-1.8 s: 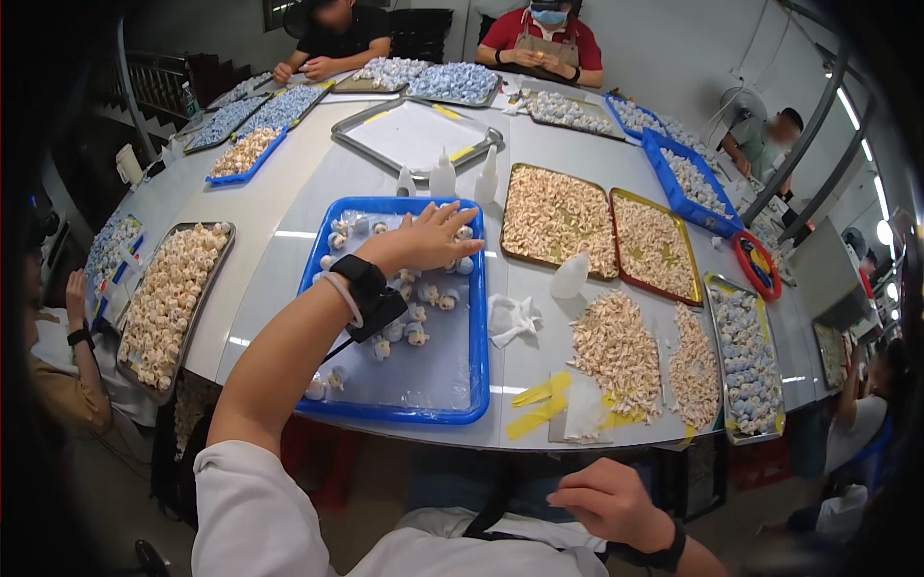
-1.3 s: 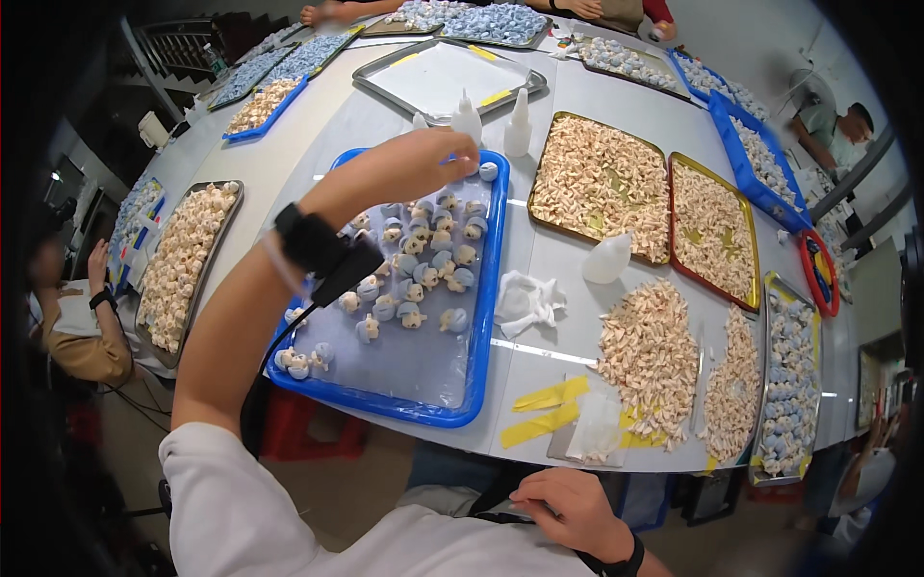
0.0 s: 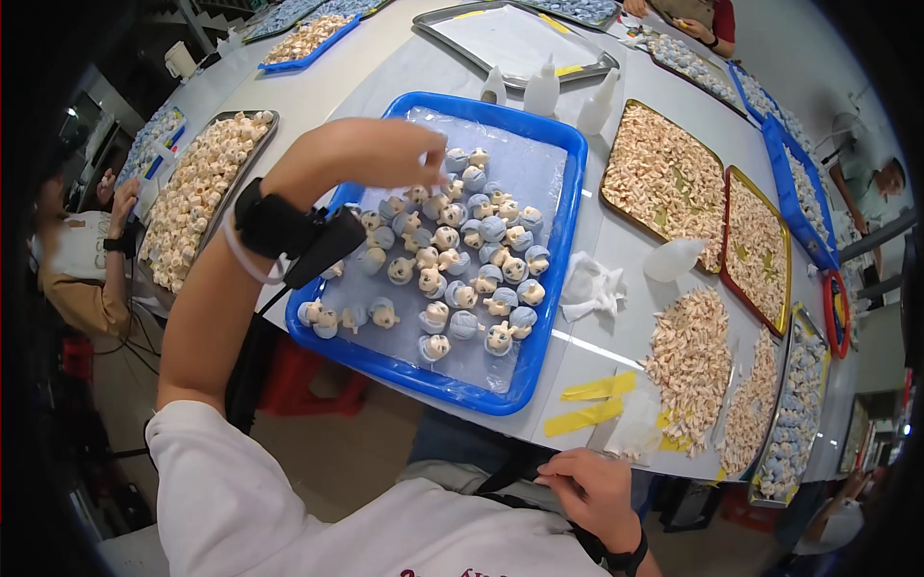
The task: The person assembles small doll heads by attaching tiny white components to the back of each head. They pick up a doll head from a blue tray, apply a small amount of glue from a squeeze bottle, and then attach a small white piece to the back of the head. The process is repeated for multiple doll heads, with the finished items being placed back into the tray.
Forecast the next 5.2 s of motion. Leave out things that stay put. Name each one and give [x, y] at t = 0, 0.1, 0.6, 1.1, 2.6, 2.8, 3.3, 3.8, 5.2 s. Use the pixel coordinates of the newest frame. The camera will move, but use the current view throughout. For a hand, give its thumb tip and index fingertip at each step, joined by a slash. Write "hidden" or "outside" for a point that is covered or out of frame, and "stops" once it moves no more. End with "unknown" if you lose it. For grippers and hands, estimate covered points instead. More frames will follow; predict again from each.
tiny cream doll ear piece: hidden hidden hidden hidden [756, 466] [761, 469] hidden hidden [718, 415]
left hand: [447, 176]/[434, 158] [475, 148]/[461, 129] [444, 236]/[447, 217] [401, 255]/[405, 208] [409, 290]/[408, 235] [400, 288]/[402, 234] [385, 287]/[386, 236] [362, 294]/[360, 274] [375, 292]/[389, 275]
right hand: [546, 480]/[550, 471] [544, 479]/[549, 471] [549, 478]/[551, 471] [565, 487]/[559, 473] [764, 472]/[762, 458] [767, 474]/[766, 461] [734, 456]/[746, 456] [727, 470]/[740, 468] [727, 415]/[729, 411]

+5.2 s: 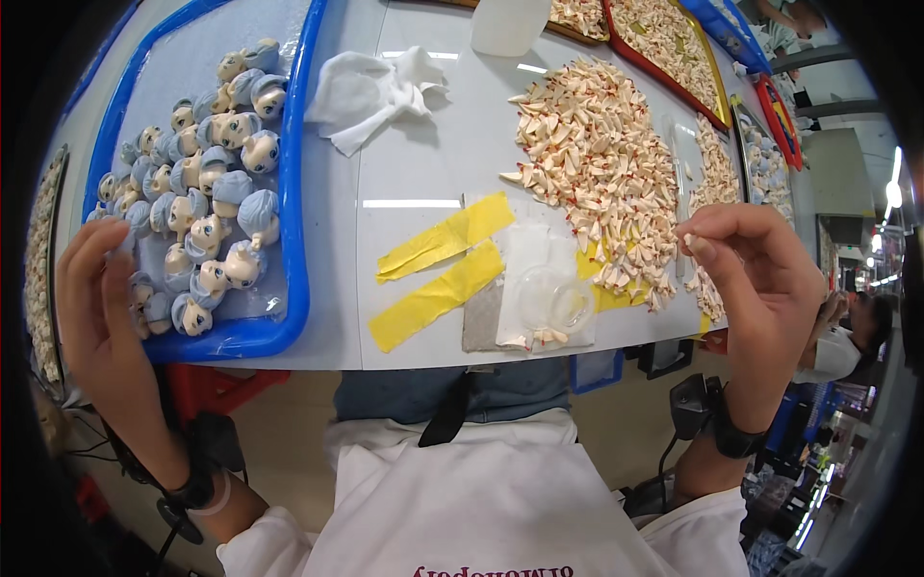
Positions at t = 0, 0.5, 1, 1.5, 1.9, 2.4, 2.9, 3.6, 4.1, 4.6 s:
translucent glue squeeze bottle: [508, 20] [508, 20] [508, 20] [508, 20] [508, 20] [577, 11] [737, 247] [690, 294] [702, 296] [705, 302]
tiny cream doll ear piece: [689, 241] [688, 206] [685, 204] [677, 193] hidden hidden hidden hidden hidden hidden
left hand: [110, 260]/[116, 230] [141, 249]/[144, 217] [143, 255]/[144, 225] [143, 258]/[144, 228] [150, 254]/[147, 225] [151, 252]/[144, 227] [151, 248]/[146, 225] stops
right hand: [705, 240]/[706, 231] [703, 214]/[699, 202] [697, 210]/[694, 191] [689, 203]/[688, 185] [581, 59]/[579, 14] [604, 17]/outside [777, 256]/[712, 196] [686, 332]/[681, 249] [711, 308]/[713, 251] [710, 317]/[719, 257]

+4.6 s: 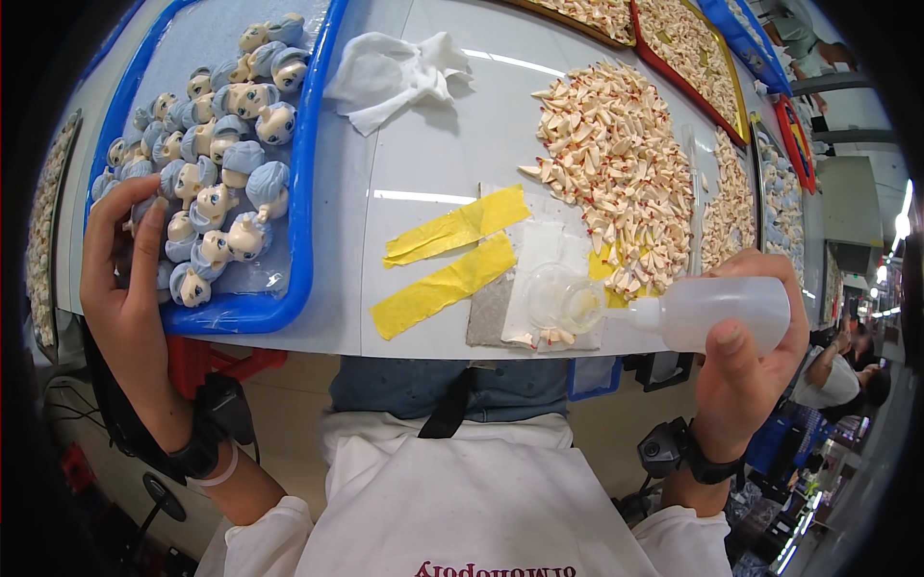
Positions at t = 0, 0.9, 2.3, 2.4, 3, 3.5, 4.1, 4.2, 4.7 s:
translucent glue squeeze bottle: [718, 312] [495, 70] [487, 76] stops
tiny cream doll ear piece: hidden hidden hidden hidden hidden [654, 205] [730, 352] [688, 451] [587, 509]
left hand: [149, 213]/[152, 186] [153, 215]/[153, 191] [150, 216]/[149, 193] [149, 216]/[148, 192] [147, 218]/[148, 193] [144, 220]/[146, 194] [270, 522]/[262, 500] [537, 537]/[548, 541] [550, 492]/[558, 492]
right hand: [723, 327]/[733, 269] [510, 101]/[489, 42] [686, 212]/[691, 204] [671, 213]/[681, 205] [667, 207]/[676, 202] [673, 208]/[679, 199] [722, 362]/[727, 340] [678, 452]/[688, 427] [583, 528]/[592, 495]

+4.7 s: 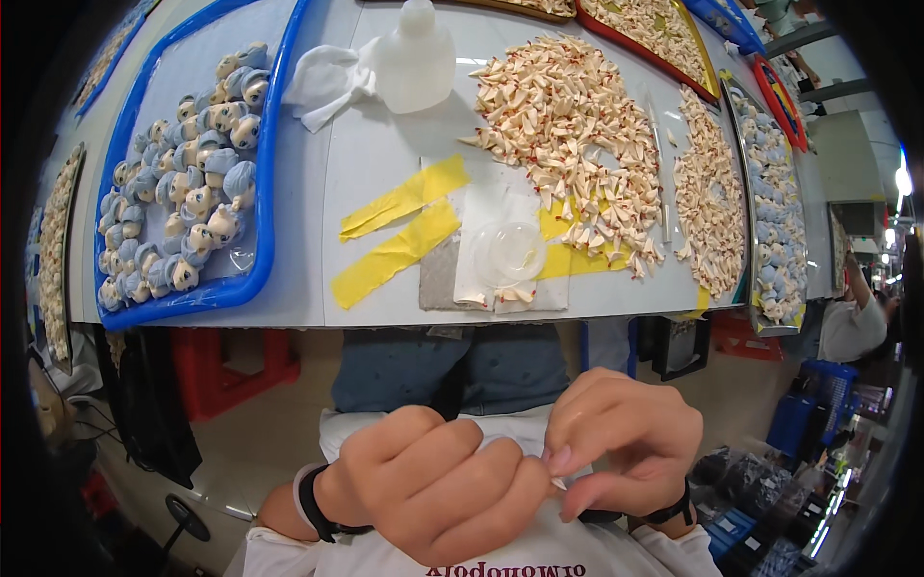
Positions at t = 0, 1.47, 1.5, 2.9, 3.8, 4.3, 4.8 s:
blue-haired doll head: hidden [408, 340] [414, 334] [348, 407] [486, 406] [510, 401] [394, 357]
tiny cream doll ear piece: [557, 482] [531, 255] [536, 255] [660, 348] [537, 449] [531, 418] [379, 384]
left hand: [524, 467]/[524, 462] [414, 393]/[424, 379] [416, 396]/[425, 377] [306, 465]/[350, 361] [510, 484]/[484, 380] [524, 451]/[504, 383] [449, 436]/[362, 306]
right hand: [555, 504]/[561, 464] [541, 255]/[541, 226] [553, 252]/[551, 223] [657, 354]/[675, 328] [520, 462]/[572, 421] [520, 405]/[549, 402] [700, 264]/[702, 251]

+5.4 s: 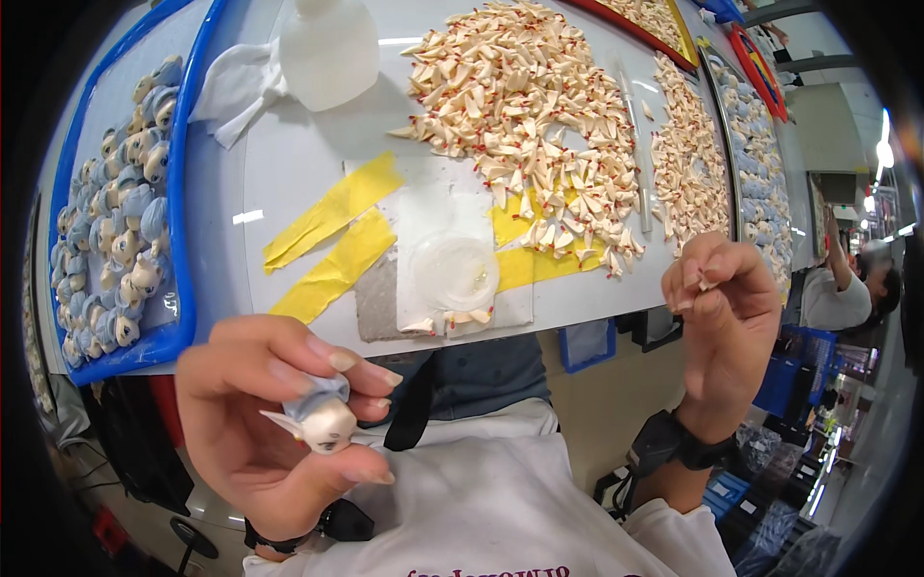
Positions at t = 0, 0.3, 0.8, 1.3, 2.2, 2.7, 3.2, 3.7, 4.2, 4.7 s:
blue-haired doll head: [322, 415] [322, 420] [316, 421] [336, 415] [336, 425] [322, 407] [346, 399] [384, 401] [417, 424] [790, 251]
tiny cream doll ear piece: [703, 283] [668, 299] [727, 236] [712, 250] [674, 284] [620, 267] [511, 267] [506, 376] [439, 422] hidden
left hand: [393, 491]/[289, 366] [396, 506]/[304, 431] [369, 482]/[325, 432] [375, 443]/[333, 390] [377, 463]/[329, 397] [371, 466]/[304, 380] [389, 479]/[332, 351] [425, 500]/[365, 340] [458, 488]/[392, 377] [106, 275]/[63, 210]
right hand: [706, 302]/[713, 271] [665, 320]/[683, 282] [721, 237]/[732, 212] [644, 227]/[646, 195] [685, 297]/[689, 261] [598, 292]/[625, 251] [546, 264]/[546, 255] [511, 363]/[523, 348] [469, 427]/[470, 397] [779, 237]/[787, 217]

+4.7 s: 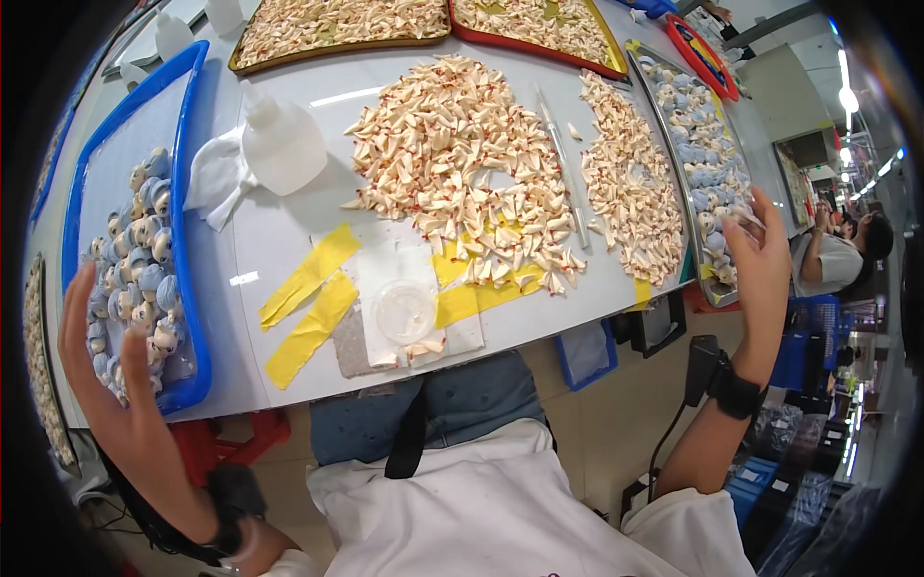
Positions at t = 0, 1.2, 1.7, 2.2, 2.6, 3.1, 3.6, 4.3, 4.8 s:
blue-haired doll head: hidden hidden [80, 333] [269, 437] [290, 424] [293, 413] [333, 430] [404, 449] [291, 408]
tiny cream doll ear piece: hidden hidden [679, 209] [606, 256] [556, 259] [444, 303] [474, 326] [418, 466] [291, 422]
left hand: [136, 334]/[91, 281] [116, 311]/[109, 291] [89, 340]/[83, 314] [283, 484]/[276, 412] [311, 478]/[284, 402] [342, 473]/[296, 389] [374, 488]/[340, 406] [433, 491]/[381, 435] [355, 480]/[272, 363]
right hand: [734, 220]/[740, 198] [675, 186]/[671, 175] [687, 216]/[691, 192] [604, 256]/[618, 234] [549, 254]/[567, 228] [471, 298]/[463, 276] [464, 337]/[494, 301] [442, 429]/[420, 453] [534, 242]/[530, 225]

